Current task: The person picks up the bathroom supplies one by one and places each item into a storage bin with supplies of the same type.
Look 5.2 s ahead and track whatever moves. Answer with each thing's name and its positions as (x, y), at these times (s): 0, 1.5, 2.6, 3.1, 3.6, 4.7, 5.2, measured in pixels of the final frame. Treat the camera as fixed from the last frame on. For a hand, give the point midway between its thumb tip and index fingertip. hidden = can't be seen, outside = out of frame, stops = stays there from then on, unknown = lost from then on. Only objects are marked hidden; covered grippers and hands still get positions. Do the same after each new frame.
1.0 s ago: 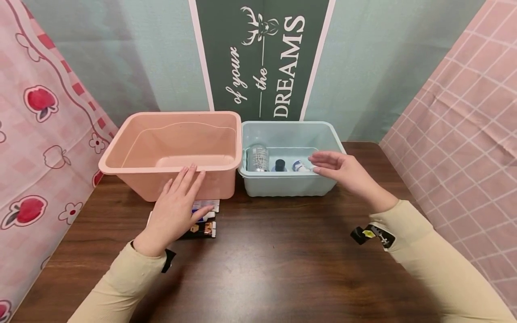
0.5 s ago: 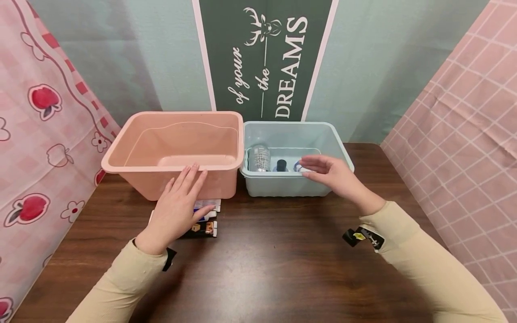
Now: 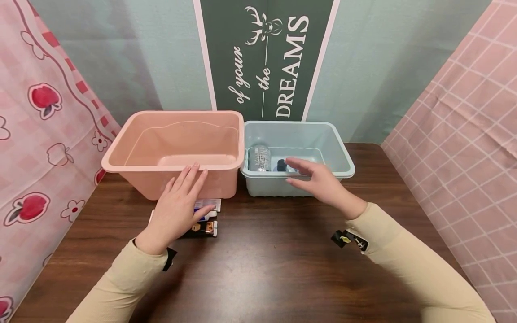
left hand: (213, 191) (212, 192) (197, 214) (195, 227) (197, 230) (190, 235) (191, 230)
right hand: (291, 172) (243, 178) stops

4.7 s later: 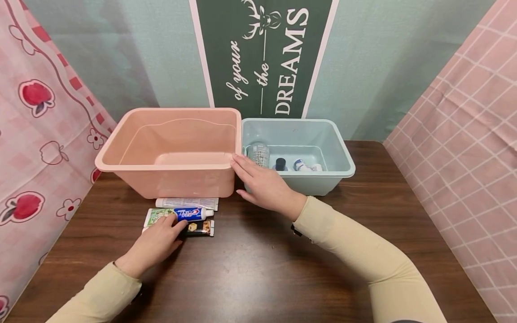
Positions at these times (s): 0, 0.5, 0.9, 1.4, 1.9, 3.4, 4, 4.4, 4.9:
black toothpaste tube: (187, 229) (182, 230) (179, 233) (175, 233) (175, 230) (160, 206) (157, 200) (153, 197) (148, 190)
left hand: (186, 235) (187, 230) (188, 234) (186, 233) (185, 229) (167, 203) (166, 197) (163, 193) (159, 187)

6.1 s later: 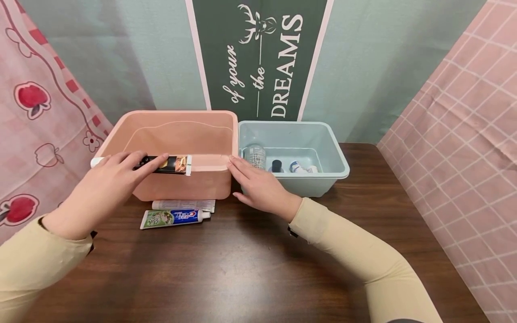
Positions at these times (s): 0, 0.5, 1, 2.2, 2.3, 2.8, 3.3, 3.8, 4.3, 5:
black toothpaste tube: (143, 163) (146, 159) (149, 154) (162, 142) (163, 142) (172, 141) (173, 138) (173, 134) (174, 131) (176, 127)
left hand: (149, 162) (152, 159) (155, 154) (169, 142) (170, 142) (179, 142) (179, 138) (180, 133) (181, 130) (178, 123)

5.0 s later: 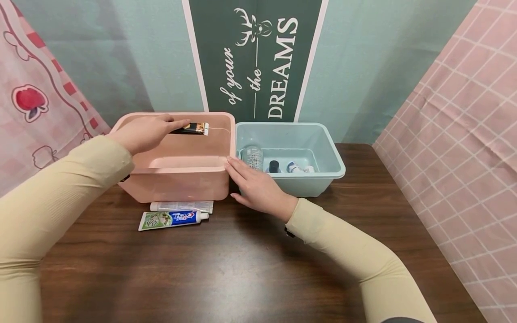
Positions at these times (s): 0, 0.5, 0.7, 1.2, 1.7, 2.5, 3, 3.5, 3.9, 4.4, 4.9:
black toothpaste tube: (174, 128) (175, 127) (173, 126) (174, 123) (174, 120) (175, 118) (176, 117) (183, 142) (188, 162) stops
left hand: (176, 125) (179, 123) (177, 122) (179, 118) (180, 116) stops

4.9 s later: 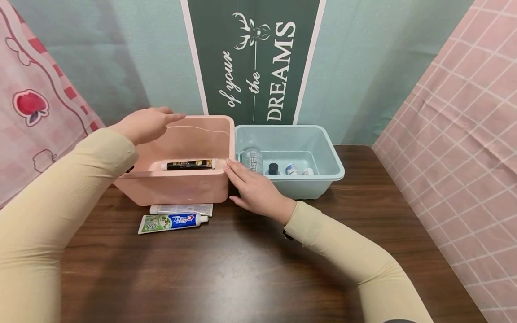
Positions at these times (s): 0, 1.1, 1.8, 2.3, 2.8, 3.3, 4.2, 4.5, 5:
left hand: (177, 119) (177, 134) (171, 144) (167, 148) (160, 153) (158, 158) (149, 169) (150, 173) (149, 181)

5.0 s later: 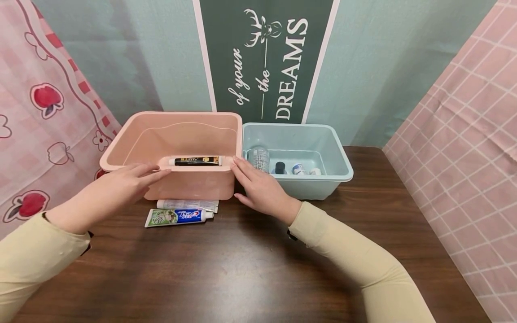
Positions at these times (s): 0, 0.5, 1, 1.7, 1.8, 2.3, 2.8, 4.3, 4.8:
left hand: (158, 180) (162, 185) (166, 196) (180, 214) (181, 215) (187, 222) (191, 220) (185, 219) (181, 211)

